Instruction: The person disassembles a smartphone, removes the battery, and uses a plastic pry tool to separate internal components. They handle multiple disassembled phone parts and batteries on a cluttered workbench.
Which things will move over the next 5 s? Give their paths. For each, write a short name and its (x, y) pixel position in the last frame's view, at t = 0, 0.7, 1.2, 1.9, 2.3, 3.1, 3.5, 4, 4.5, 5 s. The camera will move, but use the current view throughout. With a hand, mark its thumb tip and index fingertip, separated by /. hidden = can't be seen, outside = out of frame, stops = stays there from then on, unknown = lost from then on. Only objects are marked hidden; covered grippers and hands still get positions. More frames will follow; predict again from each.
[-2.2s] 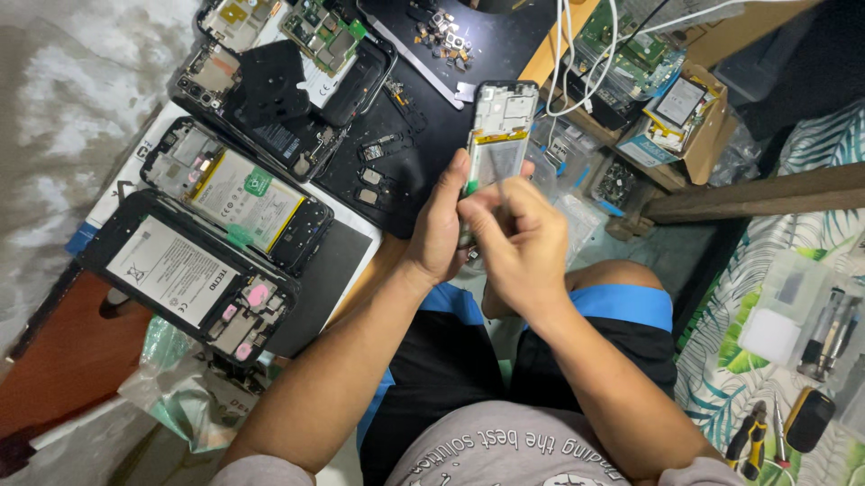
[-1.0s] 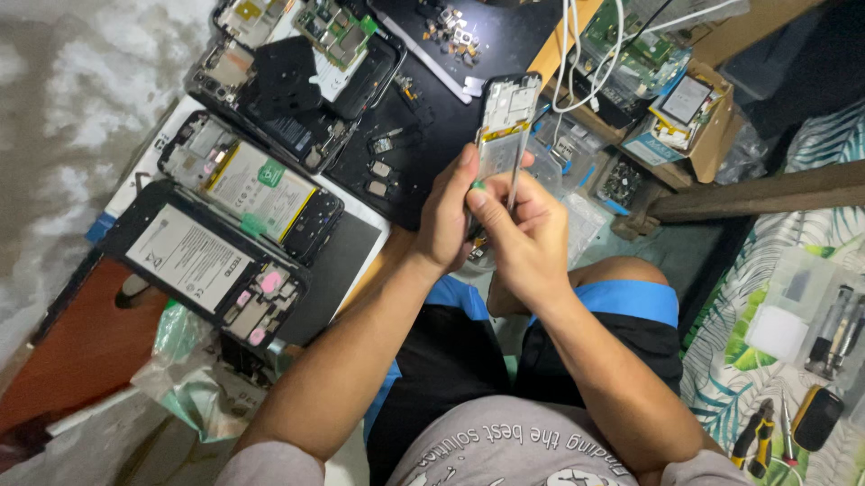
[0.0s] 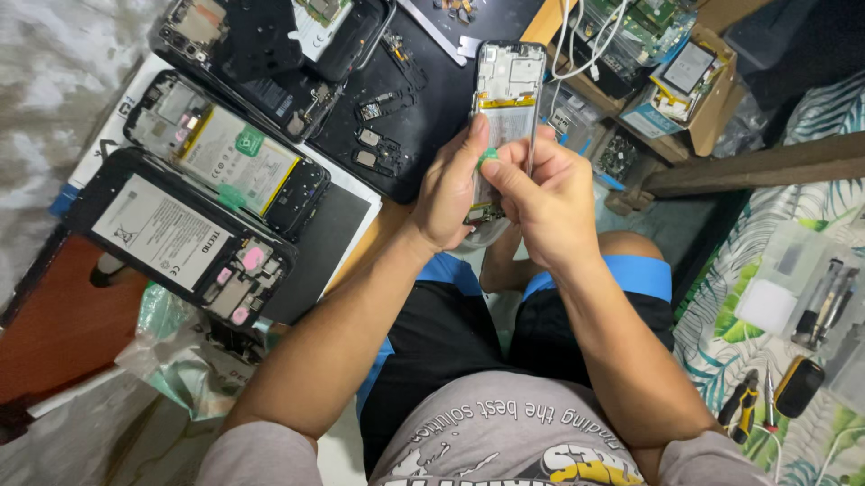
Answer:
smartphone mid-frame: (504, 130) (479, 113) (483, 115) (484, 116) (488, 119) (488, 112) (487, 111) (492, 123) stops
phone battery with green pull tab: (506, 135) (482, 134) (488, 132) (489, 133) (492, 135) (490, 131) (490, 127) (494, 136) stops
thin metal pry tool: (532, 146) (550, 170) (521, 170) (526, 182) (525, 188) (520, 181) (513, 183) (527, 169) (524, 182) (512, 215)
left hand: (475, 119)/(527, 118) (443, 105)/(506, 95) (466, 121)/(508, 100) (472, 126)/(510, 102) (473, 124)/(507, 93) (461, 112)/(509, 97) (464, 113)/(509, 94) (473, 124)/(516, 100) (474, 126)/(508, 96) (485, 129)/(509, 98)
right hand: (492, 164)/(498, 171) (539, 170)/(509, 179) (475, 184)/(484, 179) (479, 182)/(488, 179) (484, 179)/(492, 173) (473, 193)/(483, 181) (475, 194)/(484, 194) (485, 177)/(489, 174) (483, 183)/(494, 180) (478, 199)/(480, 189)

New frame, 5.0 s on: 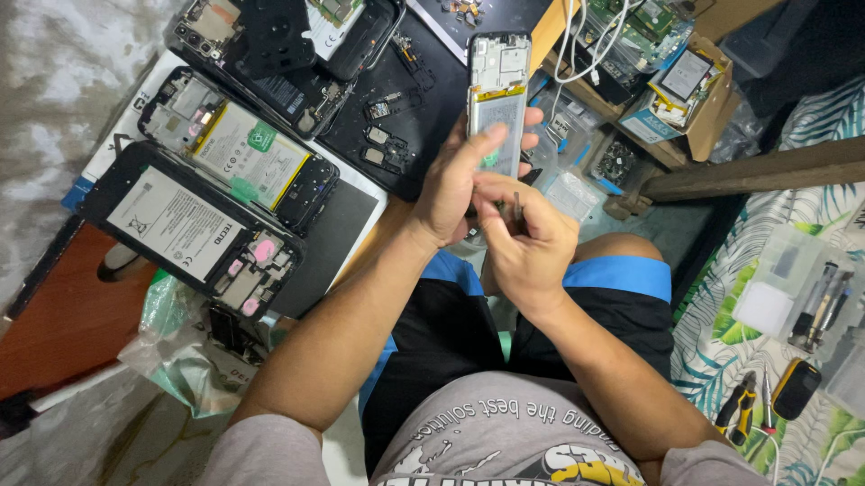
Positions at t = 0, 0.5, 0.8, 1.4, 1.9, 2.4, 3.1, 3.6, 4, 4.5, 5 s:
smartphone mid-frame: (496, 124) (510, 122) (521, 132) (521, 141) (524, 143) (512, 133) (522, 136) (527, 138) (535, 149) (542, 167) (536, 152)
phone battery with green pull tab: (497, 138) (511, 129) (520, 137) (521, 141) (524, 172) (569, 162) (577, 171) (581, 179) (582, 185) (579, 207) (609, 185)
thin metal pry tool: (518, 213) (542, 157) (530, 160) (537, 159) (592, 154) (601, 166) (612, 182) (619, 186) (623, 185) (619, 181) (651, 182)
left hand: (493, 127)/(515, 97) (481, 113)/(535, 104) (496, 121)/(538, 118) (493, 119)/(529, 118) (499, 122)/(539, 128) (478, 106)/(529, 103) (486, 109)/(535, 107) (490, 113)/(538, 109) (498, 117)/(546, 112) (517, 127)/(568, 142) (524, 142)/(564, 142)
right hand: (484, 197)/(486, 186) (496, 159)/(504, 158) (493, 164)/(505, 181) (496, 165)/(506, 180) (528, 179)/(538, 195) (598, 164)/(619, 173) (578, 173)/(579, 142) (577, 184)/(589, 154) (587, 190)/(584, 154) (595, 205)/(580, 186) (617, 191)/(610, 175)

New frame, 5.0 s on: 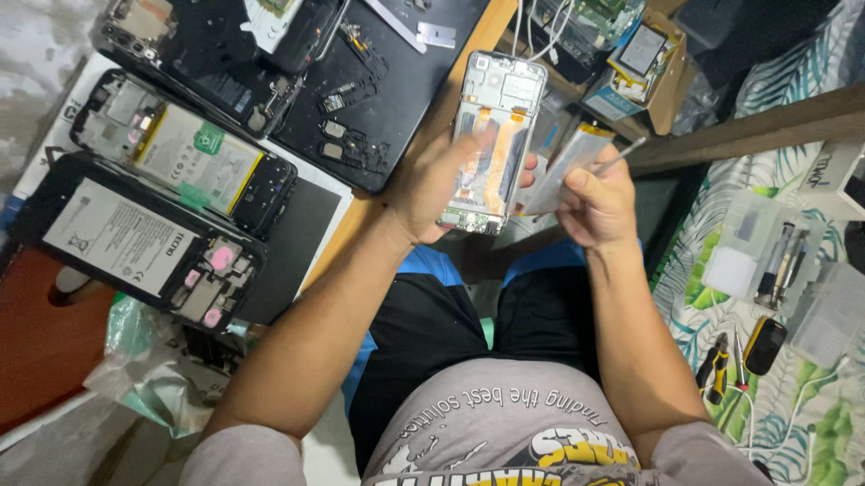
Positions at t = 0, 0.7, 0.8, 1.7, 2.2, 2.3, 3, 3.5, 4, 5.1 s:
smartphone mid-frame: (492, 142) (490, 139) (487, 136) (490, 138) (493, 141) (493, 139) (493, 141) (520, 132) (512, 127) (491, 150)
phone battery with green pull tab: (568, 170) (534, 166) (536, 162) (530, 171) (529, 175) (526, 171) (579, 137) (557, 145) (561, 153) (611, 110)
thin metal pry tool: (608, 163) (530, 235) (528, 237) (562, 180) (580, 150) (577, 145) (592, 171) (580, 176) hidden hidden
phone display panel with flex cable: hidden hidden hidden hidden hidden hidden hidden (498, 129) (512, 122) (490, 149)
left hand: (478, 133)/(520, 130) (496, 141)/(499, 118) (500, 151)/(498, 113) (503, 163)/(506, 129) (502, 168)/(500, 134) (504, 169)/(501, 136) (440, 98)/(520, 116) (502, 139)/(498, 89) (487, 139)/(479, 78) (472, 143)/(485, 99)
right hand: (575, 175)/(568, 159) (534, 194)/(533, 168) (534, 192)/(526, 165) (549, 171)/(543, 162) (554, 147)/(550, 152) (551, 144)/(546, 152) (616, 121)/(597, 137) (597, 132)/(576, 141) (593, 142)/(575, 151) (632, 116)/(631, 119)

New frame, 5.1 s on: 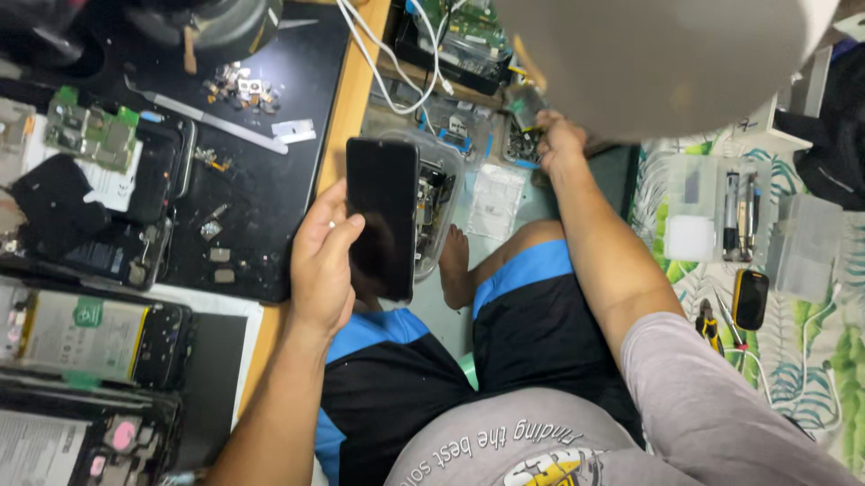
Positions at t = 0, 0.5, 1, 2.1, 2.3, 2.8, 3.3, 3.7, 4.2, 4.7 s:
smartphone mid-frame: (383, 219) (358, 240) (314, 237) (345, 233) (345, 213) (344, 206) (323, 203) (326, 212) (344, 204) (359, 200)
phone battery with green pull tab: (526, 104) hidden hidden (479, 106) stops
phone display panel with flex cable: (381, 219) (349, 236) hidden hidden hidden hidden hidden hidden hidden hidden
left hand: (359, 222)/(358, 173) (349, 222)/(353, 174) (268, 234)/(336, 200) (277, 215)/(362, 188) (284, 205)/(357, 184) (308, 209)/(357, 216) (284, 205)/(337, 176) (273, 205)/(335, 174) (290, 195)/(347, 168) (376, 216)/(367, 177)
right hand: (545, 104)/(546, 108) (546, 93)/(540, 94) (669, 239)/(673, 233) (404, 272)/(403, 265) (326, 270)/(333, 254) (330, 221)/(342, 230) (366, 200)/(371, 208) (391, 185)/(392, 192) (382, 185)/(396, 193) (401, 178)/(404, 178)

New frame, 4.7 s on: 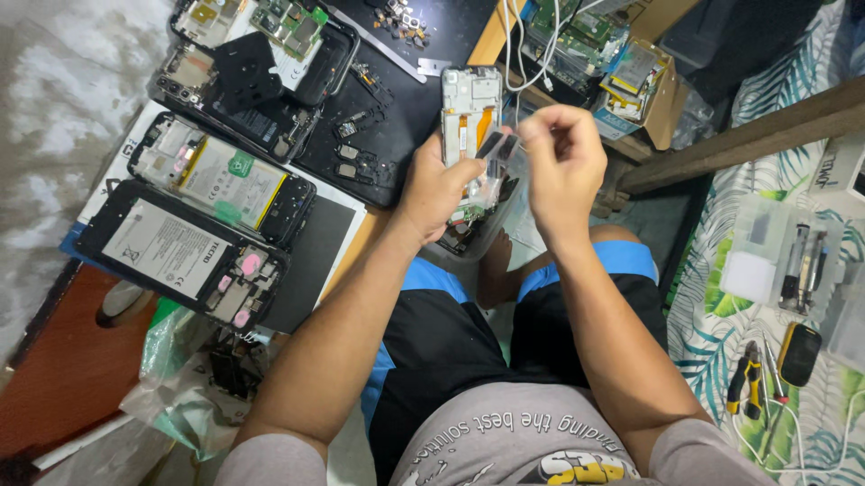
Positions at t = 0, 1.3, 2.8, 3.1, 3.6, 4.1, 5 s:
smartphone mid-frame: (470, 144) (463, 137) (480, 140) (499, 131) (529, 124) (550, 126) (572, 133)
left hand: (482, 163)/(484, 127) (426, 112)/(481, 110) (468, 130)/(476, 96) (440, 116)/(483, 109) (432, 114)/(482, 110) (436, 113)/(487, 104) (426, 112)/(489, 108)
right hand: (531, 123)/(533, 125) (501, 222)/(506, 219) (476, 229)/(499, 184) (491, 224)/(518, 162) (543, 213)/(544, 145) (584, 195)/(555, 151) (601, 192)/(568, 161)

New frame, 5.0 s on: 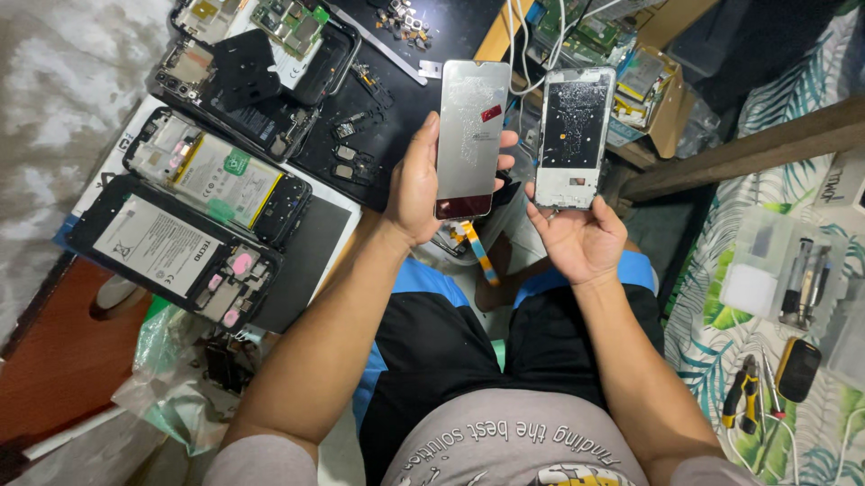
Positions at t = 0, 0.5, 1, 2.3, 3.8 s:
smartphone mid-frame: (574, 139) (570, 139) (590, 163) (601, 145) (489, 177)
phone display panel with flex cable: (470, 139) (478, 160) (495, 229) hidden hidden
left hand: (429, 114)/(492, 112) (442, 128)/(499, 141) (477, 188)/(511, 214) (432, 247)/(410, 221) (496, 192)/(498, 190)
right hand: (602, 199)/(570, 167) (601, 196)/(570, 173) (620, 182)/(595, 159) (622, 180)/(599, 158) (501, 221)/(503, 201)

